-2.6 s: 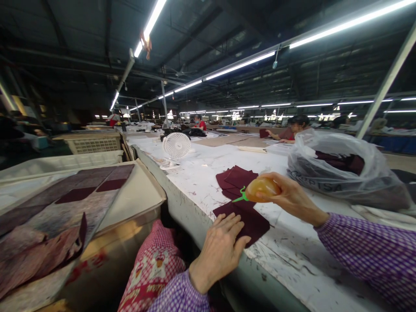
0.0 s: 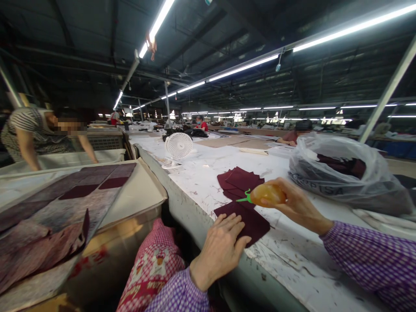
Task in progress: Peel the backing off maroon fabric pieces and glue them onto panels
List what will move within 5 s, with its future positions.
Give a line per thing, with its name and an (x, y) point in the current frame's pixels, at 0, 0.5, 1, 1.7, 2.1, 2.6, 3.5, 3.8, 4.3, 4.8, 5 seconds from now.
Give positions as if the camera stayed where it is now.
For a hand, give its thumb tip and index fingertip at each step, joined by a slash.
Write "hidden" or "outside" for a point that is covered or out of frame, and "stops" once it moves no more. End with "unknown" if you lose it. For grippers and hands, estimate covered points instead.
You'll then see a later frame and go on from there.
amber glue squeeze bottle with green nozzle: (266, 196) (267, 196) (261, 194) (259, 196) (262, 193) (254, 196) (247, 193) (247, 195) (249, 197) (245, 198) (245, 196)
left hand: (249, 238)/(248, 224) (249, 238)/(248, 225) (249, 237)/(248, 225) (246, 239)/(245, 229) (245, 238)/(244, 229) (245, 238)/(244, 232) (246, 239)/(243, 232) stops
right hand: (263, 199)/(266, 188) (264, 199)/(267, 187) (256, 202)/(260, 188) (256, 199)/(260, 187) (258, 199)/(262, 187) (251, 200)/(254, 188) (247, 196)/(249, 185) (246, 197)/(248, 186) (249, 199)/(251, 187) (244, 200)/(247, 189) (244, 198)/(247, 188)

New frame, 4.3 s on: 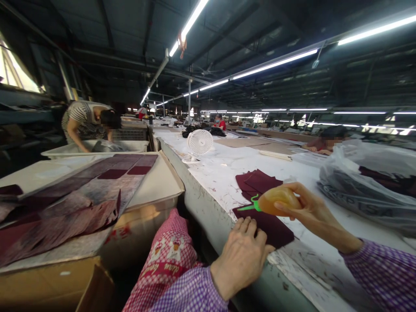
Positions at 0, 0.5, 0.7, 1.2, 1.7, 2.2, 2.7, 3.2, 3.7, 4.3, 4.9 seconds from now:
right hand: (277, 204)/(278, 192) (271, 204)/(274, 193) (271, 202)/(274, 192) (273, 201)/(276, 190) (271, 201)/(274, 192) (270, 200)/(273, 192) (269, 200)/(272, 192) (273, 200)/(277, 194) (274, 200)/(279, 193) (278, 194)/(284, 189) (278, 194)/(280, 190)

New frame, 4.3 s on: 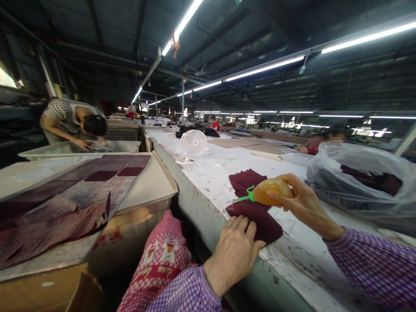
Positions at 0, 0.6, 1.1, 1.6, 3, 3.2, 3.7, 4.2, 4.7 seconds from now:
right hand: (268, 192)/(274, 187) (268, 192)/(270, 188) (267, 191)/(269, 194) (265, 194)/(270, 192) (272, 191)/(277, 187) (274, 188)/(278, 186) (270, 193)/(274, 189) (269, 191)/(274, 188) (274, 186)/(278, 184)

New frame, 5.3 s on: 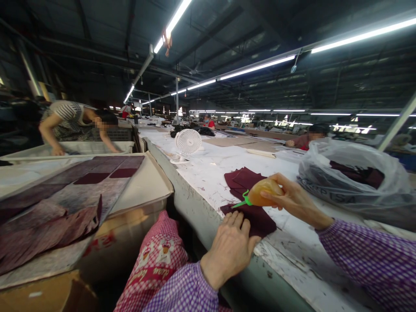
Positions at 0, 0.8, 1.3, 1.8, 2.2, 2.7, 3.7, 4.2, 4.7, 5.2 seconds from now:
amber glue squeeze bottle with green nozzle: (263, 192) (279, 179) (287, 183) (292, 186) (294, 186) (294, 178) (284, 189) (284, 190) (280, 190) (284, 188)
left hand: (258, 237)/(249, 222) (257, 237)/(250, 222) (257, 237)/(250, 221) (258, 238)/(250, 221) (258, 239)/(250, 222) (263, 233)/(255, 224) (269, 226)/(256, 214) stops
right hand: (262, 190)/(267, 187) (280, 175)/(281, 177) unknown

